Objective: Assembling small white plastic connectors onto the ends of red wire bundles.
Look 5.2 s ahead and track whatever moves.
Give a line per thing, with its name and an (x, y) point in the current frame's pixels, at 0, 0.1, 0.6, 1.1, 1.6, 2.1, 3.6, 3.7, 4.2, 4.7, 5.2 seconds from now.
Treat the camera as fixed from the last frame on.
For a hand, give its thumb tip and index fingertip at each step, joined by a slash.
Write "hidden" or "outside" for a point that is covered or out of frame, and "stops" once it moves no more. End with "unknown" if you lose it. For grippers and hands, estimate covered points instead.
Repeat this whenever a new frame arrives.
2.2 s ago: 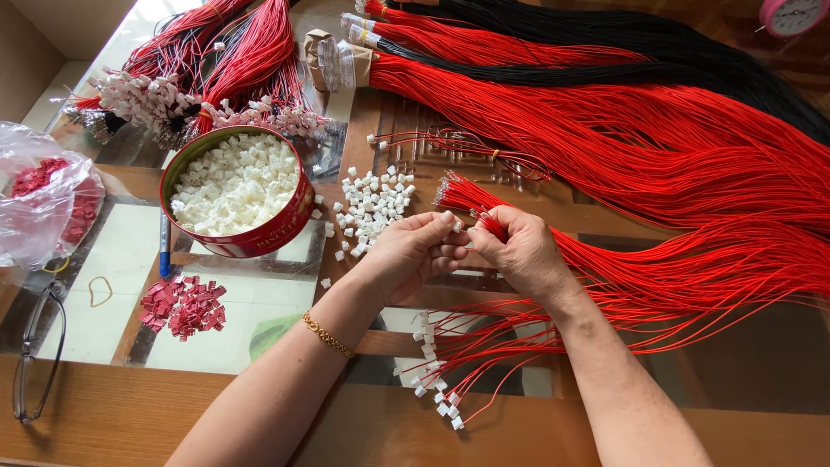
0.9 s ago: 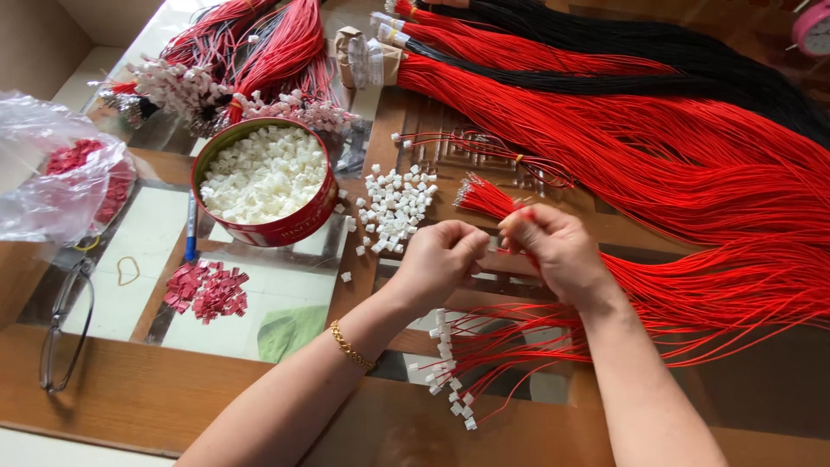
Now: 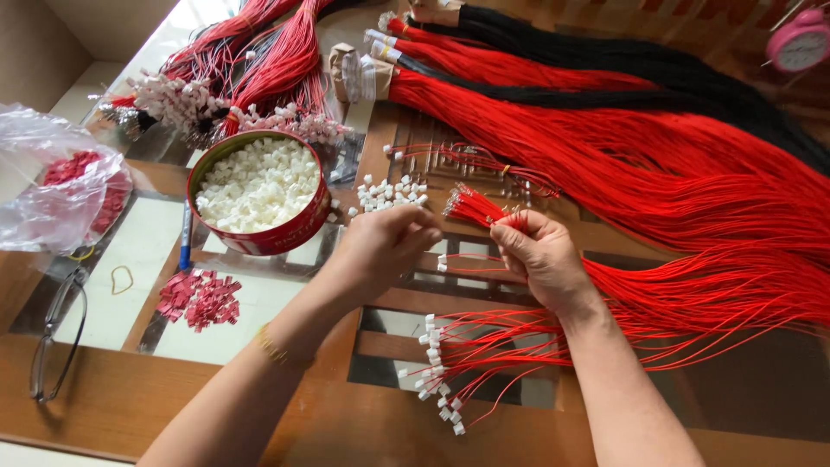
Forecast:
left hand: (434, 239)/(436, 229) (460, 230)/(462, 220) (478, 229)/(480, 224) (468, 224)/(475, 205) (470, 229)/(477, 220) (476, 229)/(483, 221) (467, 233)/(472, 223) (470, 231)/(469, 222) (467, 234)/(473, 224) (464, 235)/(473, 219) (472, 235)/(477, 220)
right hand: (491, 229)/(496, 229) (492, 230)/(498, 230) (498, 220)/(501, 223) (493, 235)/(497, 231) (490, 240)/(492, 239) (488, 243)/(487, 244) (482, 235)/(485, 238) (483, 236)/(486, 239) (488, 239)/(488, 233) (486, 240)/(488, 238) (482, 244)/(483, 245)

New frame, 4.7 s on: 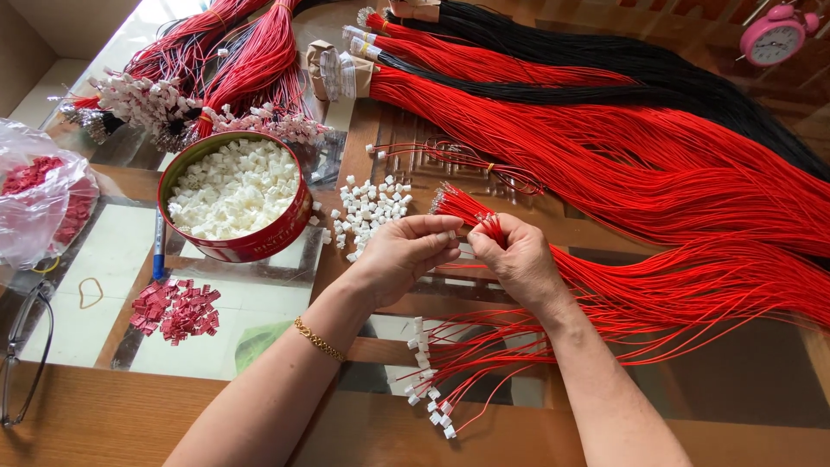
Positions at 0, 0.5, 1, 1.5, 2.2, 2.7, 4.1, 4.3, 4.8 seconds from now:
left hand: (445, 238)/(454, 221) (453, 238)/(458, 223) (460, 292)/(462, 271) (372, 272)/(369, 259) (417, 233)/(407, 235) (454, 229)/(461, 227) (457, 228)/(464, 230) (442, 216)/(459, 222) (445, 217)/(458, 226)
right hand: (467, 242)/(469, 240) (463, 246)/(465, 247) (509, 201)/(492, 206) (478, 218)/(479, 215) (465, 232)/(463, 233) (473, 234)/(474, 238) (464, 235)/(469, 233) (471, 229)/(473, 232) (470, 237)/(475, 240)

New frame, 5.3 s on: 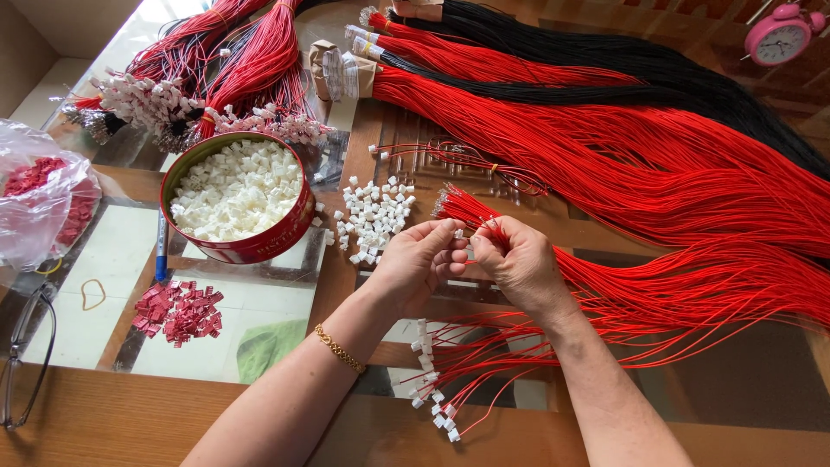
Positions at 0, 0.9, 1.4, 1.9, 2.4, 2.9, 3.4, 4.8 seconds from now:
left hand: (447, 216)/(459, 226) (457, 223)/(461, 229) (407, 266)/(414, 255) (409, 259)/(403, 256) (451, 230)/(457, 209) (450, 229)/(458, 220) (448, 225)/(457, 219) (455, 231)/(458, 223)
right hand: (472, 241)/(474, 243) (466, 245)/(470, 247) (490, 211)/(477, 214) (471, 223)/(470, 231) (478, 225)/(480, 228) (473, 238)/(476, 244) (477, 233)/(479, 245) (470, 244)/(473, 246)

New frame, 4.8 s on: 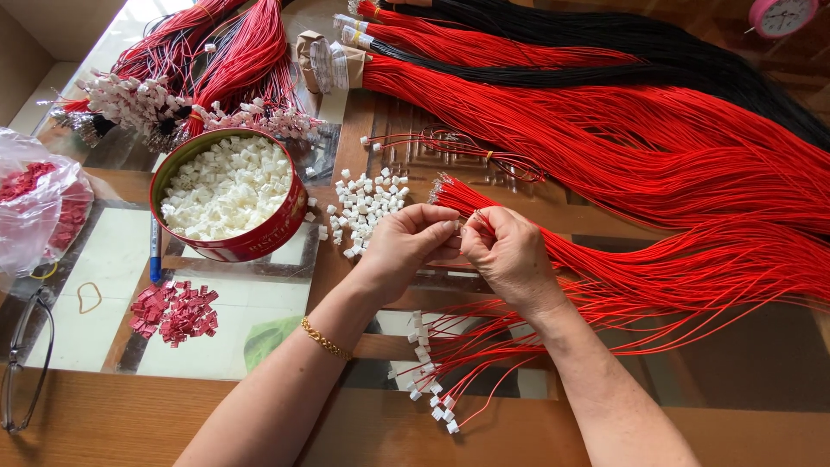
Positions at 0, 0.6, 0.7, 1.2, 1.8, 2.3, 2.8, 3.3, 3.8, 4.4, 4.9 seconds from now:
small white plastic connector: hidden hidden hidden hidden hidden (448, 217) (452, 221) (455, 221) (462, 222) (479, 213) hidden
left hand: (450, 223)/(453, 214) (424, 282)/(432, 274) (394, 225)/(403, 216) (406, 218)/(405, 217) (443, 221)/(451, 220) (436, 213)/(443, 205) (443, 220)/(451, 206) (445, 222)/(452, 210) (452, 221)/(456, 213) (358, 239)/(365, 218) (389, 274)/(383, 269)
right hand: (464, 235)/(467, 237) (482, 204)/(477, 192) (482, 204)/(480, 198) (464, 221)/(463, 219) (471, 215)/(467, 220) (462, 229)/(463, 229) (472, 228)/(474, 233) (471, 230)/(475, 234) (467, 231)/(469, 231) (493, 220)/(483, 223) (495, 223)/(493, 221)

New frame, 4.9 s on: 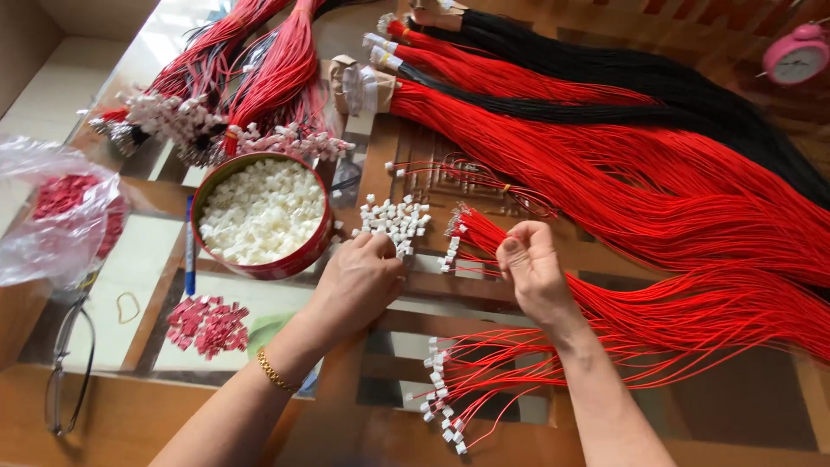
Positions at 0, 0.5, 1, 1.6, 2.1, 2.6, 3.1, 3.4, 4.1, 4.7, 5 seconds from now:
bunch of red wires with metal terminals: (620, 305) (622, 299) (620, 300) (638, 311) (638, 312) (634, 303) (626, 304) stops
small white plastic connector: hidden hidden hidden (470, 235) (483, 233) (493, 233) hidden hidden hidden hidden hidden
left hand: (402, 282)/(396, 277) (481, 252)/(481, 246) (479, 250)/(483, 249) (465, 233)/(473, 220) (476, 231)/(484, 220) (487, 236)/(493, 226) (451, 305)/(456, 302) (415, 243)/(422, 232) (416, 216)/(414, 221) (475, 247)/(474, 239) (478, 252)/(478, 246)
right hand: (510, 237)/(507, 235) (484, 248)/(486, 246) (485, 243)/(483, 248) (494, 246)/(495, 247) (497, 241)/(495, 247) (500, 238)/(501, 253) (541, 226)/(524, 218) (484, 255)/(481, 258) (489, 249)/(486, 246) (491, 249)/(490, 249) (482, 257)/(484, 246)

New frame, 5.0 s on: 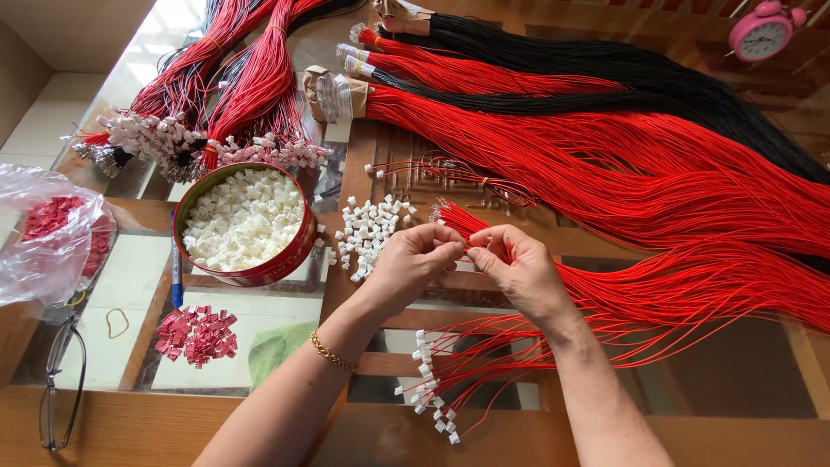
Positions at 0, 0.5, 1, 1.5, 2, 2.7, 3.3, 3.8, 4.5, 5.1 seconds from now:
left hand: (462, 248)/(463, 243) (445, 234)/(455, 231) (448, 234)/(458, 234) (456, 234)/(462, 233) (452, 235)/(460, 235) (415, 236)/(410, 233) (452, 235)/(452, 226) (466, 249)/(466, 246) (447, 235)/(459, 232) (463, 242)/(466, 239)
right hand: (467, 252)/(469, 242) (473, 245)/(473, 245) (474, 249)/(475, 250) (472, 250)/(474, 250) (465, 244)/(466, 251) (501, 223)/(488, 230) (474, 253)/(473, 247) (484, 245)/(483, 242) (475, 252)/(481, 256) (469, 257)/(472, 257)

